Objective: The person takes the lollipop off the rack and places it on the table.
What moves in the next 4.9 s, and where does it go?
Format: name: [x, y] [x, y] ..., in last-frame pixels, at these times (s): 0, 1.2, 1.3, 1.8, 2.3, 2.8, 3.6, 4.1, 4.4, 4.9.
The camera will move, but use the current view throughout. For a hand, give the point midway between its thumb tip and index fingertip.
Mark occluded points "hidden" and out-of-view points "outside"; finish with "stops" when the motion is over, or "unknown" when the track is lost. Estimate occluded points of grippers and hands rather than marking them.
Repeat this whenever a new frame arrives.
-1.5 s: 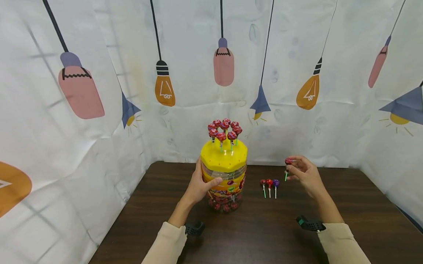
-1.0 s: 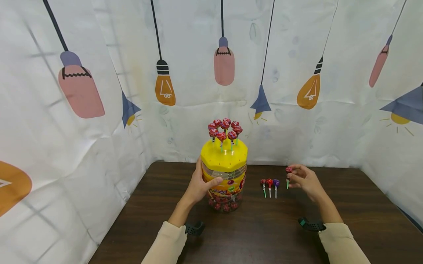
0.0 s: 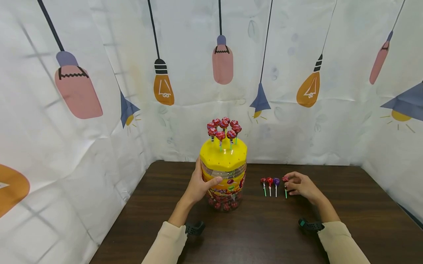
red lollipop with green stick: [237, 131] [237, 131] [237, 131] [237, 131] [237, 131] [237, 131] [237, 131] [236, 131] [237, 130] [245, 126]
right hand: [280, 182] [281, 183] [282, 180] [276, 164] [254, 161] [240, 137] [231, 131] [229, 130] [230, 128] [238, 125]

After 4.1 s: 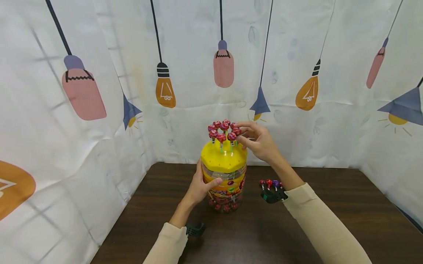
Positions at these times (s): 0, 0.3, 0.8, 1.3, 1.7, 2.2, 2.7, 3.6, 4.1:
red lollipop with green stick: [237, 133] [237, 132] [245, 128] [258, 142] [266, 154] [276, 164] [282, 166] [288, 172] [290, 178]
right hand: [230, 132] [231, 130] [238, 127] [251, 142] [261, 154] [270, 164] [277, 167] [283, 172] [284, 177]

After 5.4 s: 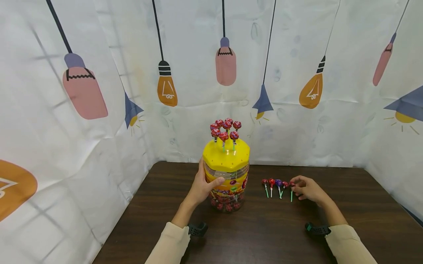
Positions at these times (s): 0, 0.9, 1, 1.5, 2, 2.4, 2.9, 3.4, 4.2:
red lollipop with green stick: [234, 137] [234, 137] [234, 137] [234, 137] [234, 137] [234, 137] [235, 135] [238, 132] [245, 134]
right hand: [287, 187] [281, 170] [274, 168] [249, 150] [231, 135] [227, 137] [228, 134] [230, 131] [237, 133]

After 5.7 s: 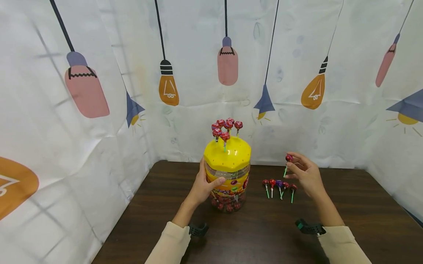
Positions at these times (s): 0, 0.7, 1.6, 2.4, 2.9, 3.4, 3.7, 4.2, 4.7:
red lollipop with green stick: [289, 160] [296, 168] [299, 181] [301, 186] [299, 188] [300, 189] [300, 189] hidden hidden
right hand: [283, 159] [290, 168] [294, 181] [294, 187] [294, 188] [297, 173] [284, 166] [259, 157] [241, 129]

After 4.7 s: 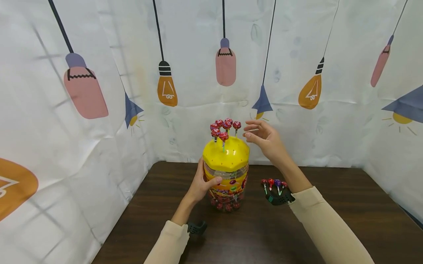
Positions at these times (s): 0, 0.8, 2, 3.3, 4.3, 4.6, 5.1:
red lollipop with yellow stick: [237, 127] [235, 126] [247, 124] [271, 165] [270, 182] [269, 188] [268, 193]
right hand: [240, 129] [229, 125] [241, 121] [265, 163] [265, 182] [264, 188] [263, 193]

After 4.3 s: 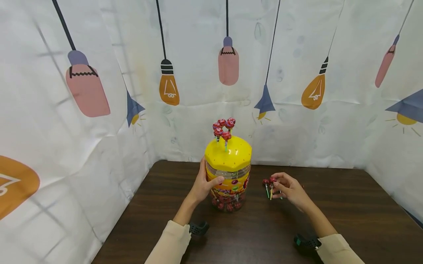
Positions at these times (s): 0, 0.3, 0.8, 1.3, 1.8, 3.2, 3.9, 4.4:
red lollipop with yellow stick: [272, 182] [271, 188] [270, 193] [270, 197] stops
right hand: [267, 182] [266, 188] [264, 193] [264, 197] [264, 199] [235, 138] [218, 136] [219, 135]

